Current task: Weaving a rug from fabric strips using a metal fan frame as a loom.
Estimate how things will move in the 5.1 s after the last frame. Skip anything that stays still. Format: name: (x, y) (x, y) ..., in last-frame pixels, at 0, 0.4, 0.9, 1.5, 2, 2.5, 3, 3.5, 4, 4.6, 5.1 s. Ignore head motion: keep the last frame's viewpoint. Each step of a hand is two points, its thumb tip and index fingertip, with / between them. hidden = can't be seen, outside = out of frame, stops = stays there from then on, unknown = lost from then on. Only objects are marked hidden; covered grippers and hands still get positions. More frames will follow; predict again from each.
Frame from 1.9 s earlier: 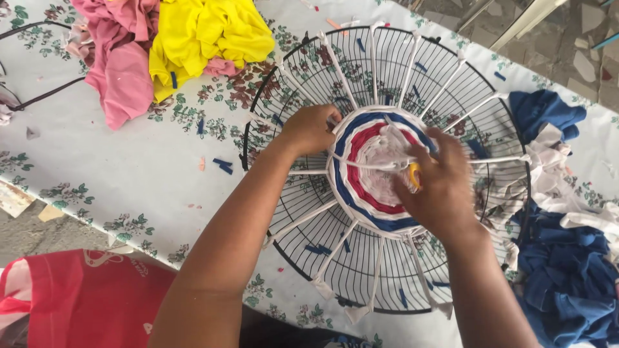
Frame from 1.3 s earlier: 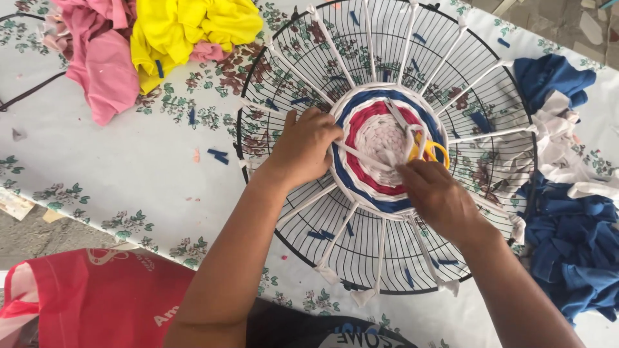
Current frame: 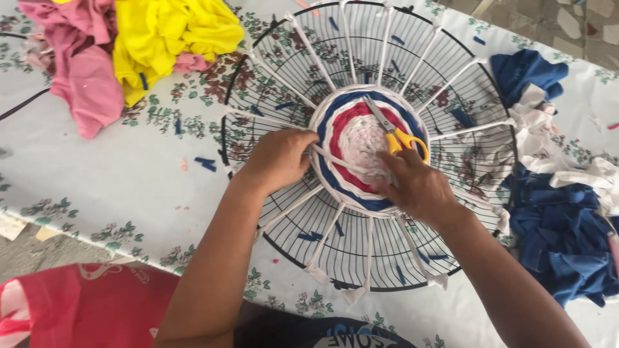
long white fabric strip: (360, 170) (358, 171) (312, 164) (307, 168) (317, 182) (345, 188) (335, 188) (313, 187) (407, 131) (412, 137) (432, 138)
left hand: (305, 159)/(314, 144) (300, 155)/(312, 147) (306, 152)/(309, 156) (306, 157)/(306, 159) (304, 159)/(307, 159) (305, 155)/(309, 157) (303, 155)/(307, 155) (304, 157)/(304, 159) (304, 159)/(308, 157) (307, 154)/(309, 139) (304, 155)/(311, 144)
right hand: (376, 182)/(382, 153) (399, 196)/(386, 185) (316, 183)/(301, 169) (302, 194)/(304, 192) (324, 188)/(336, 174) (374, 191)/(374, 188) (393, 151)/(399, 138) (337, 194)/(334, 190) (530, 108)/(528, 114) (349, 210)/(348, 201) (386, 213)/(384, 213)

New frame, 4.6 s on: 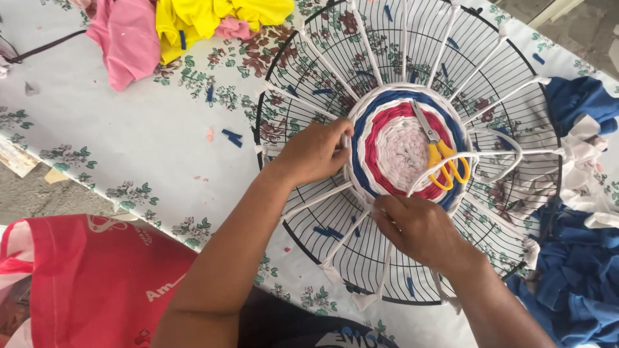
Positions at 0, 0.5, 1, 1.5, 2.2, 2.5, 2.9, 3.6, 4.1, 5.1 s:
long white fabric strip: (459, 156) (481, 161) (475, 164) (490, 185) (497, 187) (494, 191) (499, 190) (454, 219) (482, 239) (472, 226)
left hand: (341, 152)/(346, 136) (338, 153)/(347, 142) (371, 204)/(372, 203) (372, 217)/(374, 217) (370, 225)/(372, 228) (375, 221)/(375, 229) (373, 222)/(376, 225) (372, 225)/(374, 226) stops
right hand: (376, 218)/(376, 209) (413, 229)/(410, 228) (426, 226)/(418, 213) (465, 245)/(452, 233) (410, 238)/(404, 236) (411, 244)/(403, 240) (397, 244)/(398, 244) (474, 234)/(476, 217) (580, 238)/(576, 234) (497, 237)/(509, 235)

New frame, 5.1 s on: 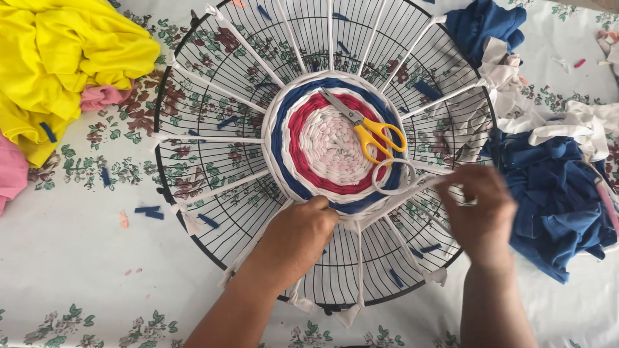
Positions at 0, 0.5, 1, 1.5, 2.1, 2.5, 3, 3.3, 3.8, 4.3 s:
long white fabric strip: (411, 190) (419, 197) (397, 213) (392, 206) (403, 196) (454, 160) (445, 166) (440, 169) (441, 158) (468, 137)
left hand: (322, 233)/(325, 232) (323, 227)/(325, 231) (321, 232)/(324, 234) (323, 228)/(327, 228) (324, 227)/(328, 225) (322, 231)/(328, 228) (323, 232)/(331, 231) (325, 236)/(330, 236) (327, 238)/(338, 230) (326, 236)/(337, 229)
right hand: (437, 188)/(445, 183) (467, 175)/(467, 173) (435, 210)/(426, 204) (408, 199)/(421, 195) (424, 197)/(420, 180) (503, 125)/(504, 118) (439, 211)/(425, 196) (449, 178)/(438, 175) (450, 150)/(441, 158) (499, 112)/(500, 107)

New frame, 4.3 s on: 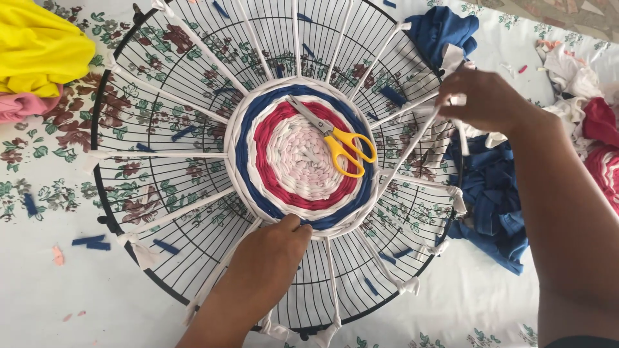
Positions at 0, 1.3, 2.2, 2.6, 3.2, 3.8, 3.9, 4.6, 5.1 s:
long white fabric strip: (418, 137) (386, 139) (362, 99) (361, 71) (353, 91) (351, 107) (347, 106) (354, 112) (352, 102)
left hand: (291, 249)/(302, 240) (294, 247)/(303, 240) (297, 250)/(306, 242) (295, 249)/(301, 245) (300, 244)/(301, 248) (299, 233)/(302, 248) (299, 230)/(301, 247) (301, 230)/(299, 250) (325, 243)/(326, 246)
right hand: (441, 111)/(442, 107) (379, 128)/(368, 111) (342, 56)/(332, 11) (345, 9)/(353, 24) (373, 123)/(384, 128) (378, 172)/(381, 164) (365, 205)/(363, 197) (366, 210)/(372, 211) (400, 164)/(389, 157)

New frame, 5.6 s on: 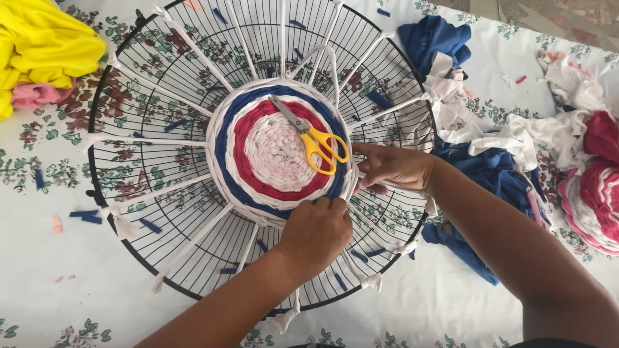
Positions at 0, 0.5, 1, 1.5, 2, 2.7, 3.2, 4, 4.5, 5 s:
long white fabric strip: (338, 101) (339, 100) (341, 103) (341, 103) (343, 104) (340, 94) (338, 69) (356, 119) (363, 117) (357, 115)
left hand: (339, 217)/(335, 219) (342, 218)/(337, 209) (345, 219)/(339, 208) (344, 221)/(338, 212) (344, 221)/(335, 215) (359, 125)/(358, 131) (350, 109)/(357, 104) (366, 110)/(363, 111) (356, 87)/(362, 83) (357, 84)/(360, 82)
right hand: (365, 181)/(340, 153) (357, 183)/(345, 151) (362, 175)/(355, 167) (369, 171)/(371, 172) (363, 153)/(357, 143) (354, 148)/(359, 137) (362, 145)/(367, 133) (362, 148)/(365, 146) (362, 143)/(368, 140) (361, 146)/(361, 144)

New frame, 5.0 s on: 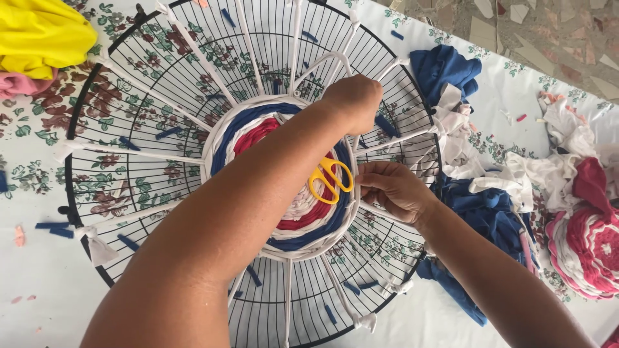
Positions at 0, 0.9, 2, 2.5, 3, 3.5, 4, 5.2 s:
long white fabric strip: (355, 143) (351, 116) (330, 99) (337, 132) (330, 126) (318, 114) (319, 117) (286, 98)
left hand: (357, 111)/(361, 108) (340, 91)/(349, 83) (348, 61)/(350, 28) (347, 94)/(351, 89) (324, 81)/(329, 62) (308, 99)/(303, 94) (318, 101)/(319, 99) (276, 70)/(273, 71)
right hand: (356, 177)/(356, 174) (354, 112)/(354, 107) (332, 121)/(331, 117) (330, 124)/(337, 124) (328, 114)/(336, 112) (328, 120)/(328, 115) (332, 119)/(328, 104) (331, 115)/(332, 112)

